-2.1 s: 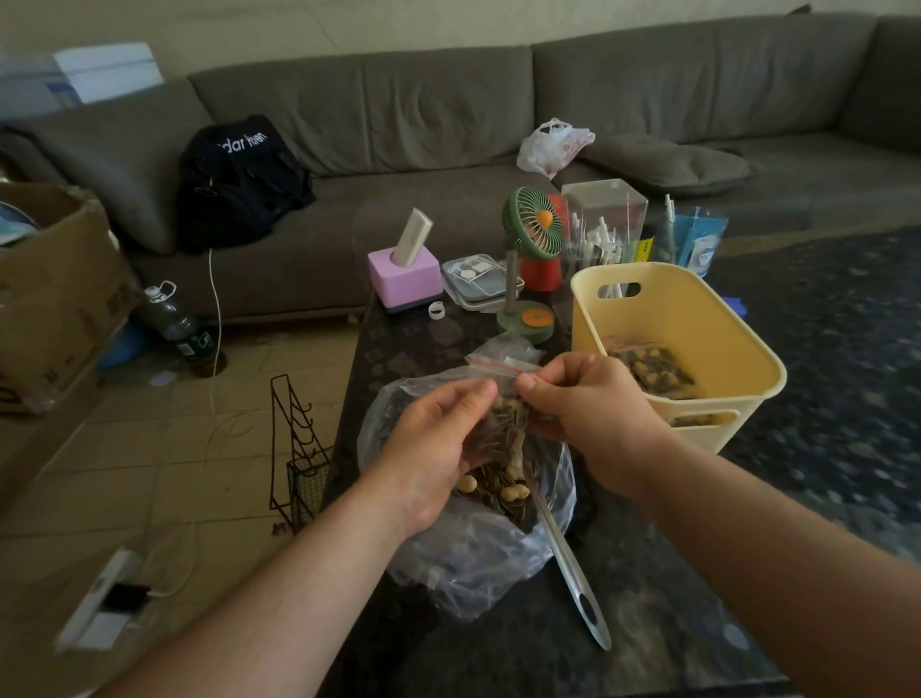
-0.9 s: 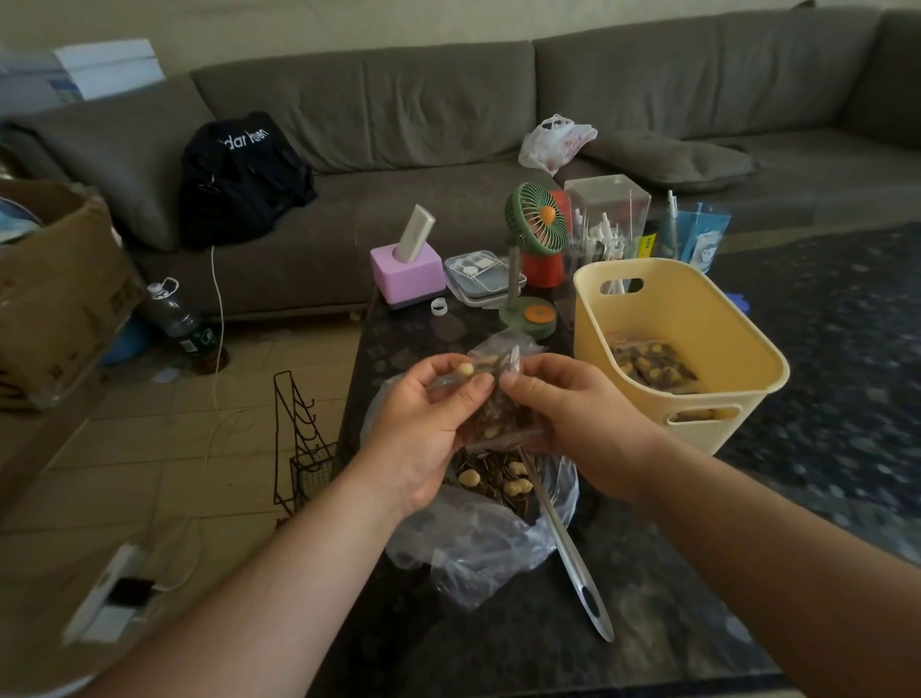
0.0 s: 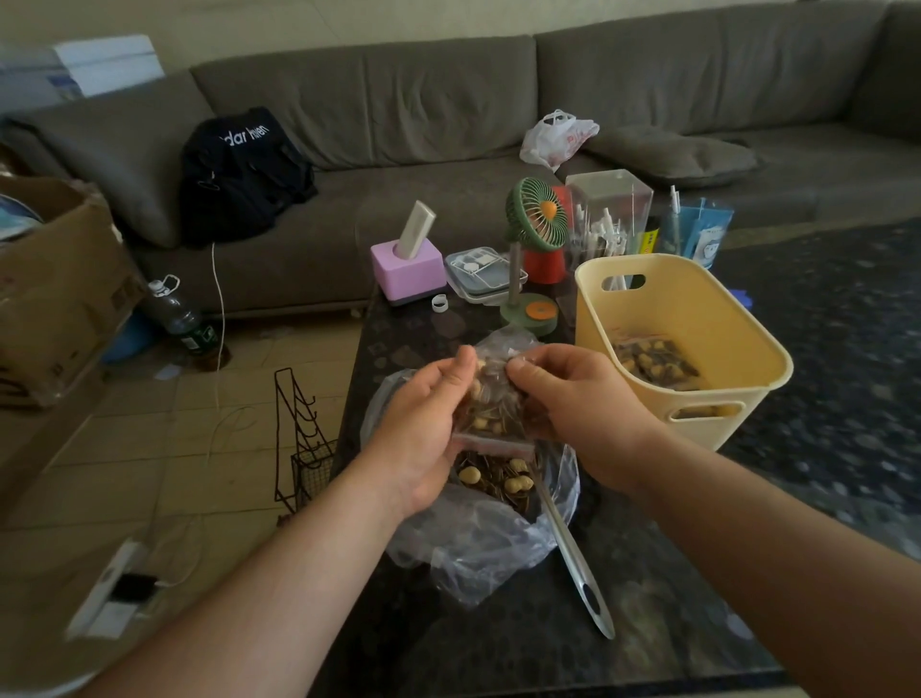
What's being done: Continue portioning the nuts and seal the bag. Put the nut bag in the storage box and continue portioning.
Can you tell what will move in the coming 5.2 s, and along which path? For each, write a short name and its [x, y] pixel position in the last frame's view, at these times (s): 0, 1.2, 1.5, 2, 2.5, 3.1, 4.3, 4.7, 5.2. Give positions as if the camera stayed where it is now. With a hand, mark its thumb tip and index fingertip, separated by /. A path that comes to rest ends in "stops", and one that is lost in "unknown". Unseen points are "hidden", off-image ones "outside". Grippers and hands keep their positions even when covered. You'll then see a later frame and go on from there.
small clear zip bag of nuts: [497, 406] [506, 366] [558, 317] [705, 258] [648, 307] [638, 314] hidden hidden hidden
yellow plastic storage box: [679, 350] [679, 350] [679, 350] [673, 357] [700, 357] [717, 367] [688, 348] [681, 353] [677, 351]
left hand: [477, 359]/[491, 373] [505, 384]/[507, 360] [487, 320]/[530, 342] [629, 362]/[622, 335] [640, 435]/[619, 338] [654, 444]/[617, 346] [633, 364]/[641, 347] [512, 314]/[531, 304] [494, 365]/[498, 361]
right hand: [512, 363]/[505, 378] [519, 349]/[501, 356] [575, 296]/[558, 302] [723, 232]/[711, 235] [657, 282]/[647, 297] [661, 289]/[665, 277] [619, 323]/[600, 311] [597, 330]/[588, 328] [598, 328]/[589, 310]

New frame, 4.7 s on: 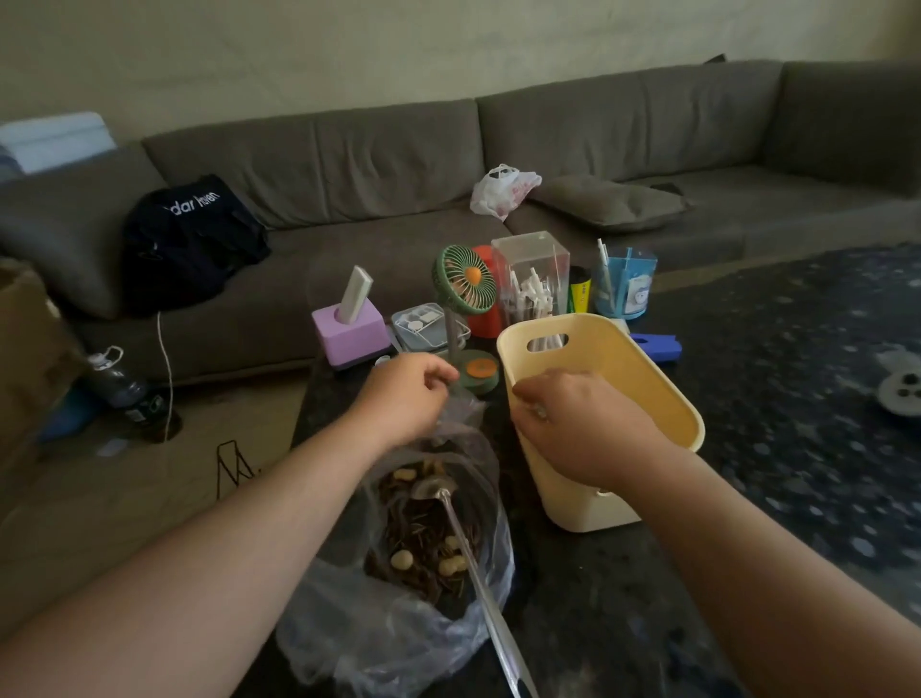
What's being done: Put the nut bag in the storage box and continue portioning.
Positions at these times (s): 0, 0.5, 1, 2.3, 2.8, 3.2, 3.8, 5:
small clear zip bag: hidden [458, 413] [413, 413] [332, 464] hidden hidden hidden [408, 503]
long metal spoon: [479, 590] [479, 590] [479, 590] [466, 479] [460, 478] [463, 480] [468, 528] [500, 589]
large clear plastic bag of nuts: [403, 558] [403, 558] [403, 558] [372, 502] [344, 575] [358, 571] [375, 561] [349, 591]
left hand: [439, 383]/[459, 371] [433, 430]/[438, 424] [419, 447]/[420, 440] [326, 479]/[295, 488] [304, 580]/[287, 575] [331, 596]/[316, 593] [364, 542]/[333, 541] [396, 485]/[411, 508]
right hand: [513, 401]/[510, 396] [516, 398]/[509, 378] [437, 456]/[430, 445] [446, 493]/[444, 491] [443, 461]/[427, 459] [446, 464]/[437, 463] [447, 515]/[418, 488] [490, 549]/[445, 510]

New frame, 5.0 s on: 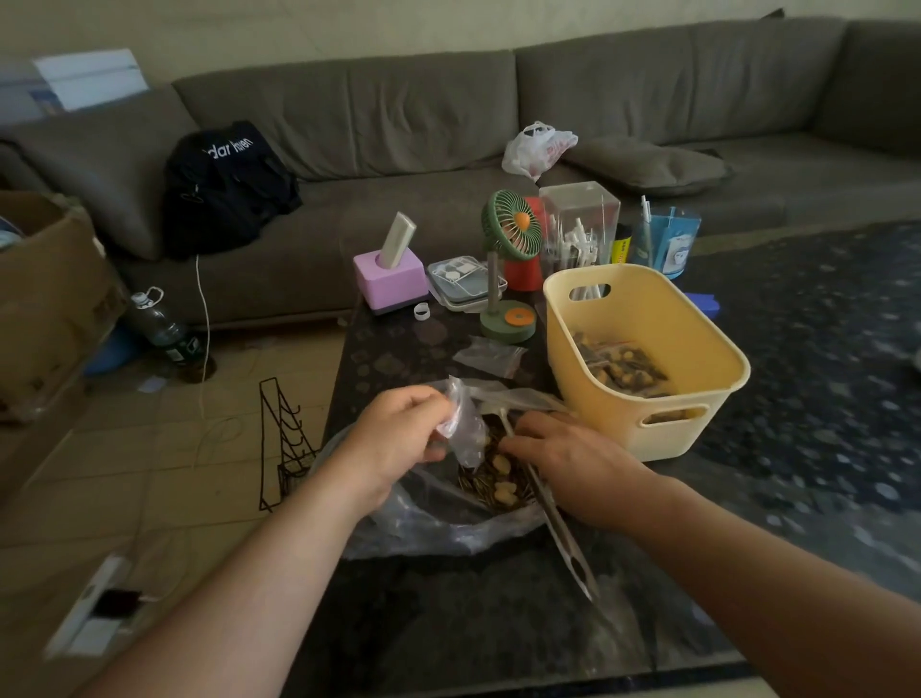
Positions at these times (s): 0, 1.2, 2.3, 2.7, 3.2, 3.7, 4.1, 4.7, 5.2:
small clear zip bag: [462, 423] [478, 447] [432, 406] [458, 425] [449, 423] [439, 420] [456, 411] [437, 429] [450, 422]
long metal spoon: [545, 501] [548, 521] [532, 502] [524, 394] [551, 376] [550, 391] [569, 393] [565, 375] [582, 317]
left hand: [451, 407]/[466, 426] [490, 480]/[498, 394] [455, 398]/[450, 426] [464, 393]/[469, 399] [466, 394]/[462, 407] [445, 379]/[469, 398] [454, 378]/[471, 396] [465, 441]/[458, 394] [489, 431]/[464, 376]
right hand: [533, 472]/[491, 437] [485, 435]/[477, 446] [530, 489]/[498, 484] [514, 397]/[501, 384] [531, 380]/[539, 411] [531, 397]/[527, 412] [552, 391]/[541, 404] [549, 370]/[538, 391] [565, 307]/[549, 332]

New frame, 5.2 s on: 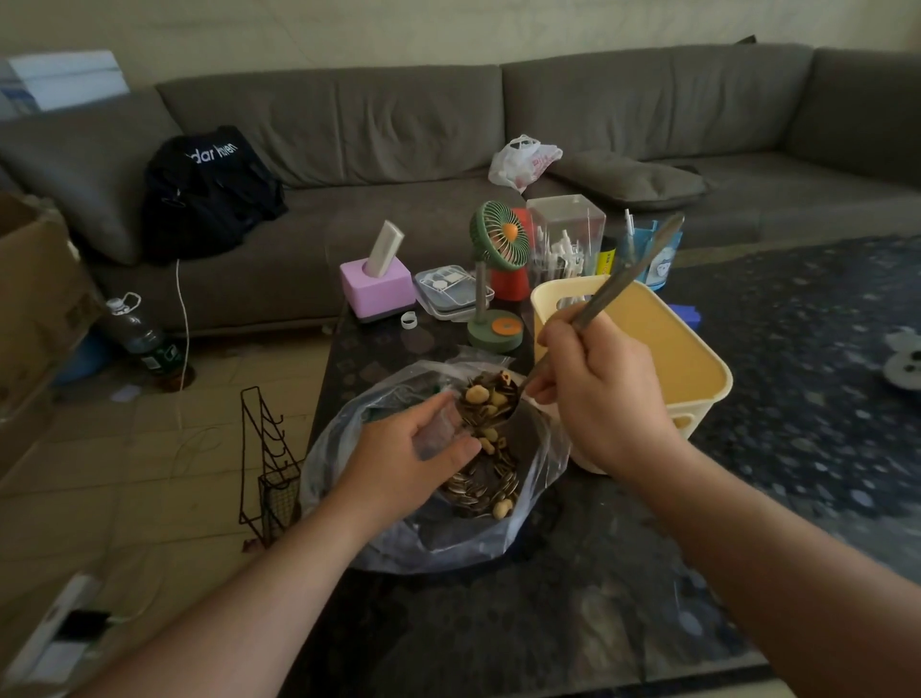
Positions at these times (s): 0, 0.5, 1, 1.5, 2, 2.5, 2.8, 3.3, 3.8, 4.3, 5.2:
small clear zip bag: [439, 432] [446, 436] [451, 445] [451, 441] [452, 439] [449, 437] [449, 436] [409, 438] [422, 443] [425, 450] [413, 430]
long metal spoon: [573, 328] [537, 343] [522, 347] [515, 347] [514, 348] [508, 365] [514, 363] [526, 376] [518, 414] [510, 446] [508, 435]
left hand: [478, 441]/[453, 386] [483, 458]/[459, 399] [494, 463]/[468, 434] [491, 454]/[471, 431] [488, 450]/[469, 438] [487, 448]/[471, 434] [484, 449]/[469, 433] [441, 425]/[431, 405] [451, 422]/[433, 394] [441, 419]/[425, 397] [441, 428]/[419, 395]
right hand: [554, 317]/[539, 342] [515, 343]/[510, 370] [499, 359]/[502, 380] [494, 360]/[496, 374] [493, 361]/[495, 373] [492, 368]/[492, 379] [497, 367]/[492, 376] [515, 380]/[521, 398] [503, 409]/[501, 417] [488, 441]/[479, 437] [491, 434]/[490, 438]

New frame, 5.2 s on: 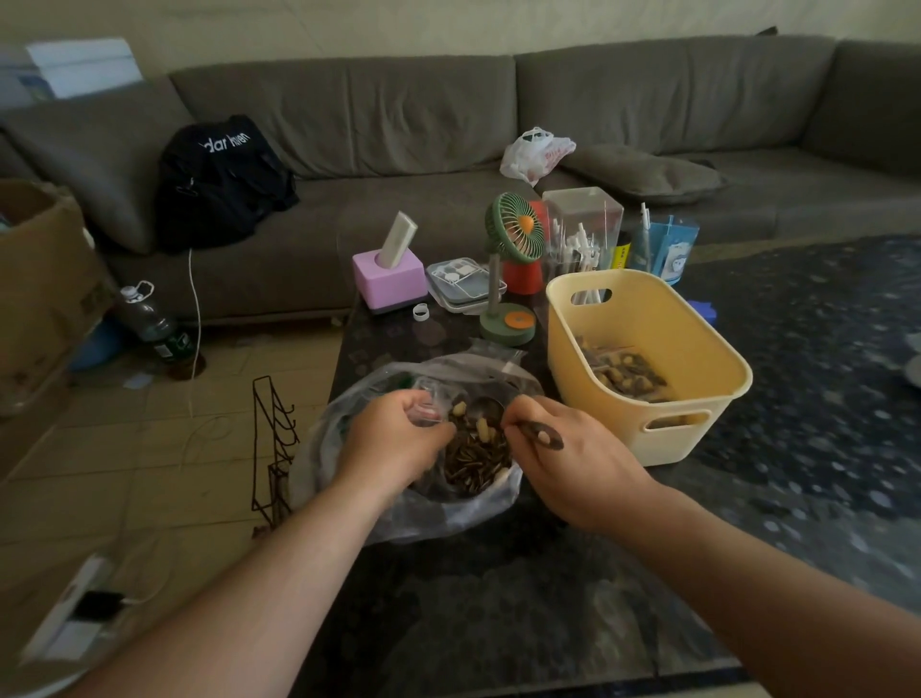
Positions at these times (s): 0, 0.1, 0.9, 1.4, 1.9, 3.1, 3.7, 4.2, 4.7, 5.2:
small clear zip bag: [426, 422] [430, 419] [434, 457] [445, 436] [447, 435] [427, 457] [438, 469] [437, 461] [468, 490] [440, 467]
long metal spoon: [525, 427] [526, 424] [546, 403] [558, 356] [516, 406] [539, 402] [540, 409] [544, 406] [514, 418] [532, 412]
left hand: [455, 420]/[433, 387] [457, 417]/[435, 386] [464, 460]/[443, 407] [465, 438]/[448, 391] [468, 430]/[466, 405] [447, 428]/[439, 403] [454, 446]/[443, 417] [450, 436]/[443, 404] [481, 461]/[476, 438] [445, 440]/[443, 418]
right hand: [506, 426]/[505, 430] [510, 423]/[512, 430] [530, 396]/[528, 407] [540, 351]/[533, 366] [497, 406]/[488, 395] [528, 401]/[534, 412] [521, 410]/[531, 426] [527, 405]/[534, 424] [496, 429]/[517, 447] [513, 417]/[521, 434]

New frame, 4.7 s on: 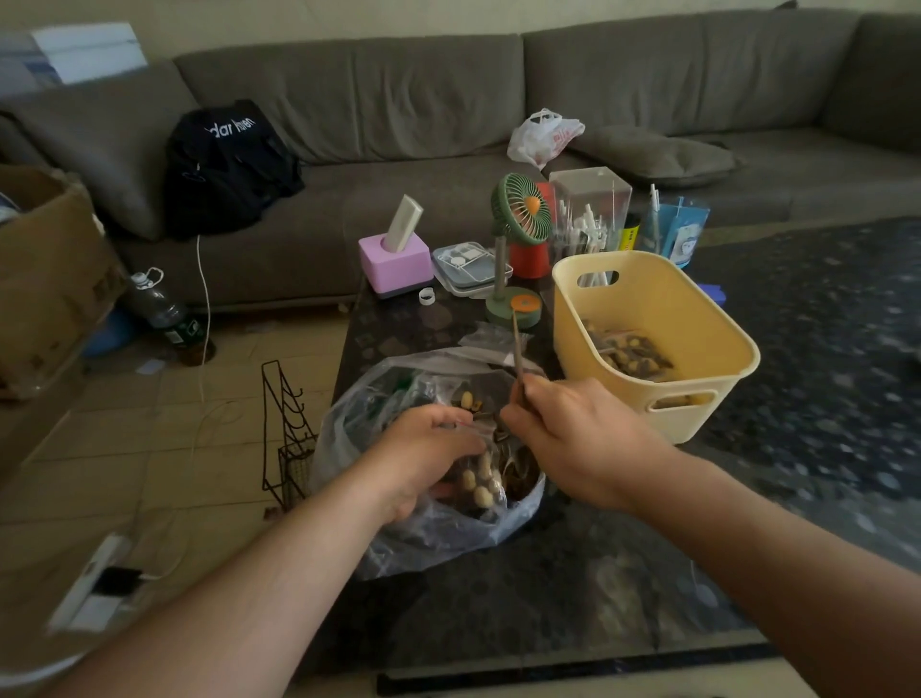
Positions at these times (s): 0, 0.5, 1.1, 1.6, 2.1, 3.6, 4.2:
small clear zip bag: [473, 469] [446, 447] [441, 433] [450, 426] [449, 433] [463, 396] [466, 356]
long metal spoon: [518, 396] [537, 390] [565, 361] [564, 337] [506, 389] [538, 502] [538, 502]
left hand: [486, 440]/[481, 418] [451, 420]/[449, 399] [450, 427]/[461, 400] [478, 438]/[445, 386] [480, 438]/[458, 419] [441, 338]/[473, 337] [482, 379]/[485, 358]
right hand: [500, 407]/[521, 424] [517, 396]/[525, 412] [547, 353]/[544, 376] [545, 336]/[543, 357] [494, 391]/[490, 388] [449, 435]/[454, 409] [487, 381]/[471, 376]

